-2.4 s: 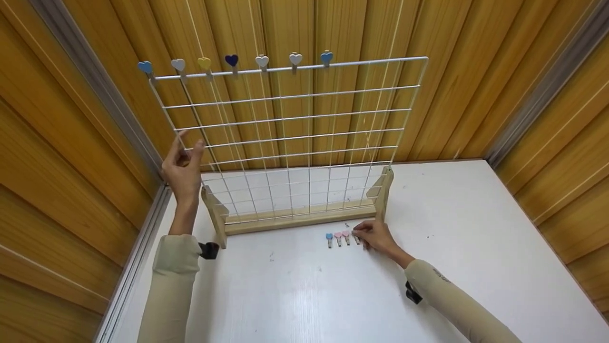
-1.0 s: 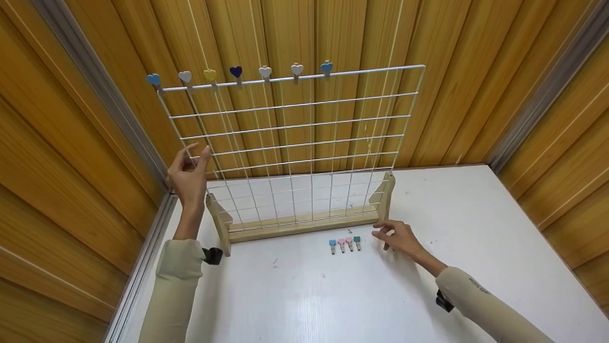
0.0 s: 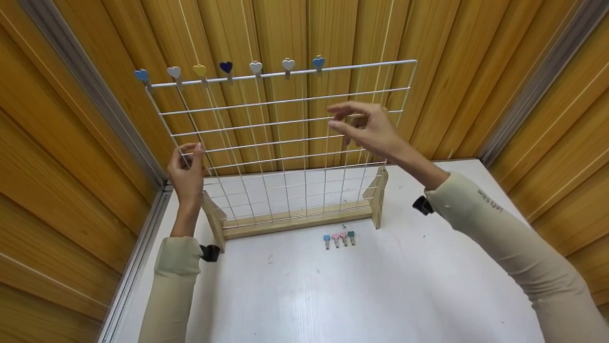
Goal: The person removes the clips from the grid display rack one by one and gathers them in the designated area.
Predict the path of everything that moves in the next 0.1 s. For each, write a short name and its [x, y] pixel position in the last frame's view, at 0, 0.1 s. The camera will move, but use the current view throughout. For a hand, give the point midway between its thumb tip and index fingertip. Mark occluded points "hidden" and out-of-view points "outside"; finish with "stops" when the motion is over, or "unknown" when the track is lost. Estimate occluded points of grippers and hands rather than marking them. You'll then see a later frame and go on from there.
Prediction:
right hand: [336, 122] [335, 101]

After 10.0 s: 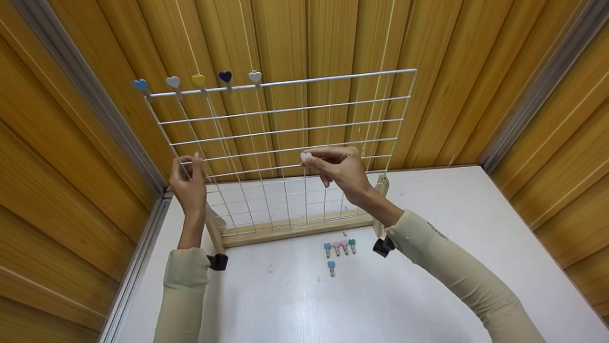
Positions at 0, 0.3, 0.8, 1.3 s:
white heart clip: [306, 159] [321, 190] [334, 228] [347, 251]
right hand: [310, 159] [323, 190] [339, 228] [352, 253]

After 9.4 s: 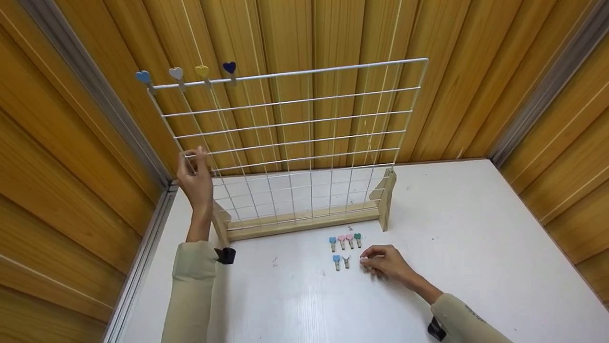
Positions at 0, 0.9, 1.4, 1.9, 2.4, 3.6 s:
right hand: [366, 263] [358, 257] [358, 257] [350, 241] [296, 199] [229, 69]

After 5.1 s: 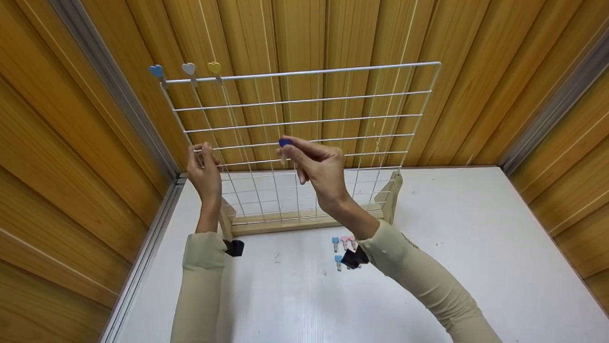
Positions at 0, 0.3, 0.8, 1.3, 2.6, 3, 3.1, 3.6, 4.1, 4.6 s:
navy heart clip: [285, 147] [310, 178] [339, 219] [367, 240] [369, 261] stops
right hand: [289, 147] [314, 178] [344, 219] [372, 240] [375, 259] [374, 259] [374, 262] [372, 257] [374, 248] [351, 227]

